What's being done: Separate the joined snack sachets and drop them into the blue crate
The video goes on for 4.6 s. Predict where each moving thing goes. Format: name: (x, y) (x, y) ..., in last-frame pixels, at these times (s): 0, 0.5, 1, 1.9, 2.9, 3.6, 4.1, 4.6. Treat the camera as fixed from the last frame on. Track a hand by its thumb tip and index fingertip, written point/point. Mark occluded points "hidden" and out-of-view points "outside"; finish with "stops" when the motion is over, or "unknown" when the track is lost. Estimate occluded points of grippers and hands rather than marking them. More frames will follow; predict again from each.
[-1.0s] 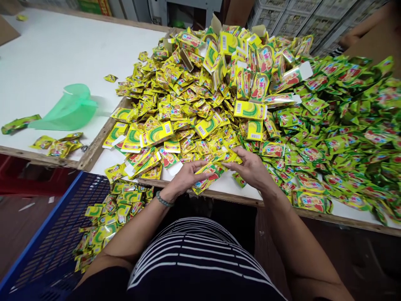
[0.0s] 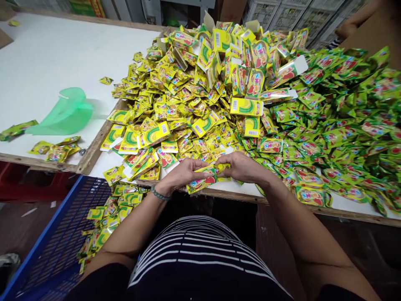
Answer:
small yellow snack box: (202, 180) (204, 176) (201, 166) (203, 177) hidden hidden hidden hidden
small yellow snack box: (270, 145) (270, 145) (270, 145) (270, 145) (270, 145) (250, 152) (202, 162) (199, 157)
left hand: (214, 177)/(216, 173) (214, 173)/(212, 169) (207, 160)/(201, 151) (210, 170)/(201, 158) (122, 189)/(115, 183) (202, 154)/(205, 165) (197, 166)/(198, 154) (202, 162)/(200, 156)
right hand: (218, 174)/(217, 171) (218, 169)/(218, 141) (221, 157)/(226, 145) (211, 164)/(210, 164) (246, 157)/(246, 145) (250, 160)/(244, 156) (237, 171)/(240, 164) (232, 174)/(241, 171)

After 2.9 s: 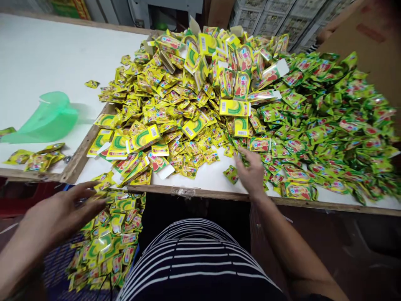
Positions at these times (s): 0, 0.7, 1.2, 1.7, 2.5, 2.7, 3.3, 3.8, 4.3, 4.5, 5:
small yellow snack box: (260, 145) (239, 152) (193, 165) (190, 160) (192, 174) (190, 175) (189, 174) (188, 178) (192, 176) stops
green snack sachet: (231, 174) (231, 174) (229, 174) (225, 177) (208, 165) (204, 161) hidden hidden hidden hidden hidden
yellow snack sachet: hidden hidden hidden hidden hidden hidden (221, 156) (207, 165) hidden hidden hidden
left hand: (110, 198)/(102, 192) (191, 157)/(196, 168) (188, 169)/(189, 157) (193, 164)/(191, 159) (200, 173)/(202, 166) (199, 172)/(200, 167) (196, 170)/(195, 166) (198, 175)/(199, 170) (201, 172)/(201, 166) (203, 173)/(202, 167) (199, 170)/(196, 157)
right hand: (236, 157)/(235, 146) (239, 160)/(234, 156) (228, 172)/(231, 164) (224, 175)/(232, 171) (206, 163)/(203, 165) (203, 161)/(201, 156) (218, 154)/(222, 149) (205, 162)/(208, 162) (204, 163)/(205, 149) (200, 163)/(201, 148) (200, 168)/(200, 170)

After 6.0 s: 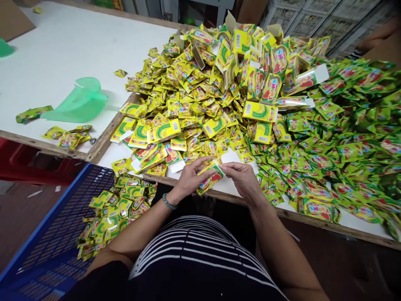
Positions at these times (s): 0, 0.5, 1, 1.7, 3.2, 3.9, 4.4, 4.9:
small yellow snack box: (260, 112) (260, 112) (260, 112) (260, 112) (212, 171) (215, 171) (215, 173) (214, 174)
green snack sachet: (247, 175) (247, 175) (242, 172) (252, 166) (237, 173) (235, 157) (232, 163) hidden
left hand: (217, 172)/(214, 158) (213, 167)/(211, 157) (156, 182)/(155, 173) (232, 166)/(228, 157) (219, 162)/(217, 163) (223, 171)/(219, 165) (226, 175)/(226, 167) (226, 174)/(224, 166)
right hand: (220, 167)/(219, 166) (216, 171)/(211, 166) (240, 171)/(242, 166) (250, 161)/(252, 169) (233, 176)/(231, 175) (228, 158)/(227, 156) (226, 163)/(226, 162) (225, 166)/(229, 163)

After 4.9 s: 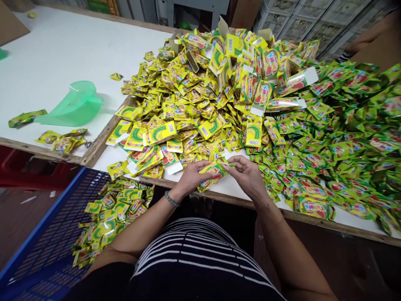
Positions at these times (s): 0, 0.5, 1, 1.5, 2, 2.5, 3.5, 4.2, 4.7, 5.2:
small yellow snack box: (254, 134) (254, 134) (254, 134) (254, 134) (254, 134) (254, 134) (254, 134) (254, 134) (221, 146) (216, 173)
green snack sachet: hidden hidden hidden hidden (255, 181) (262, 180) (228, 164) (243, 155) (228, 159) (229, 152)
yellow snack sachet: hidden hidden hidden hidden hidden hidden (215, 161) (226, 156) hidden hidden
left hand: (221, 175)/(220, 167) (220, 169)/(217, 162) (217, 172)/(213, 160) (216, 173)/(209, 161) (213, 167)/(208, 160) (137, 174)/(132, 164) (223, 169)/(213, 164) (224, 160)/(214, 153) unknown
right hand: (221, 167)/(225, 164) (222, 165)/(216, 169) (218, 168)/(218, 162) (216, 166)/(217, 167) (214, 176)/(212, 166) (256, 176)/(258, 173) (227, 160)/(228, 162) (240, 154)/(236, 153) (224, 164)/(223, 158) (228, 154)/(228, 155)

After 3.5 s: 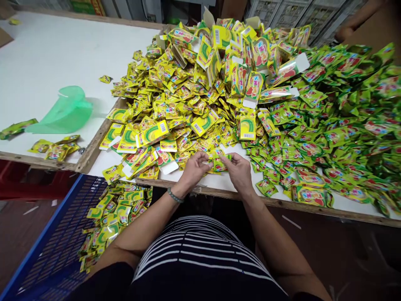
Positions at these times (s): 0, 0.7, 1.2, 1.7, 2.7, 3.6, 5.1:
small yellow snack box: (247, 126) (247, 126) (215, 143) (211, 171) (208, 174) (207, 171) (207, 175)
green snack sachet: (223, 161) (238, 151) (223, 156) (223, 148) (212, 156) hidden hidden
yellow snack sachet: (210, 159) (221, 153) hidden hidden hidden hidden hidden
left hand: (218, 166)/(208, 161) (218, 157)/(208, 150) unknown
right hand: (221, 157)/(223, 159) (234, 150)/(232, 149) (220, 161)/(218, 155) (222, 151)/(223, 152) (210, 158)/(210, 158) (214, 160)/(215, 159) (213, 164)/(212, 166)

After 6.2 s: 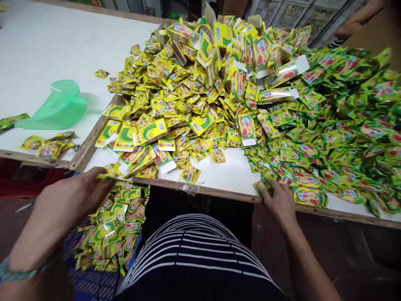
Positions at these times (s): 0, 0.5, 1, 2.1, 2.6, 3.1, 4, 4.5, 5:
small yellow snack box: (247, 128) (247, 128) (247, 128) (244, 124) (202, 163) (205, 169) (205, 169) (207, 171) (203, 172)
green snack sachet: (264, 186) (223, 171) (216, 170) (249, 138) (233, 152) (226, 156) (216, 154) hidden hidden
yellow snack sachet: (190, 175) (195, 174) (201, 167) (198, 149) hidden hidden hidden hidden hidden
left hand: (114, 180)/(107, 180) (194, 173)/(191, 169) (206, 167)/(201, 163) (206, 154)/(201, 147) (205, 163)/(203, 162) (207, 162)/(204, 165) (210, 172)/(207, 164) stops
right hand: (259, 182)/(264, 178) (219, 168)/(222, 167) (212, 169)/(216, 163) (245, 138)/(244, 136) (228, 155)/(231, 150) (221, 156)/(222, 154) (217, 154)/(222, 151) (214, 160)/(213, 159) (210, 161)/(204, 156)

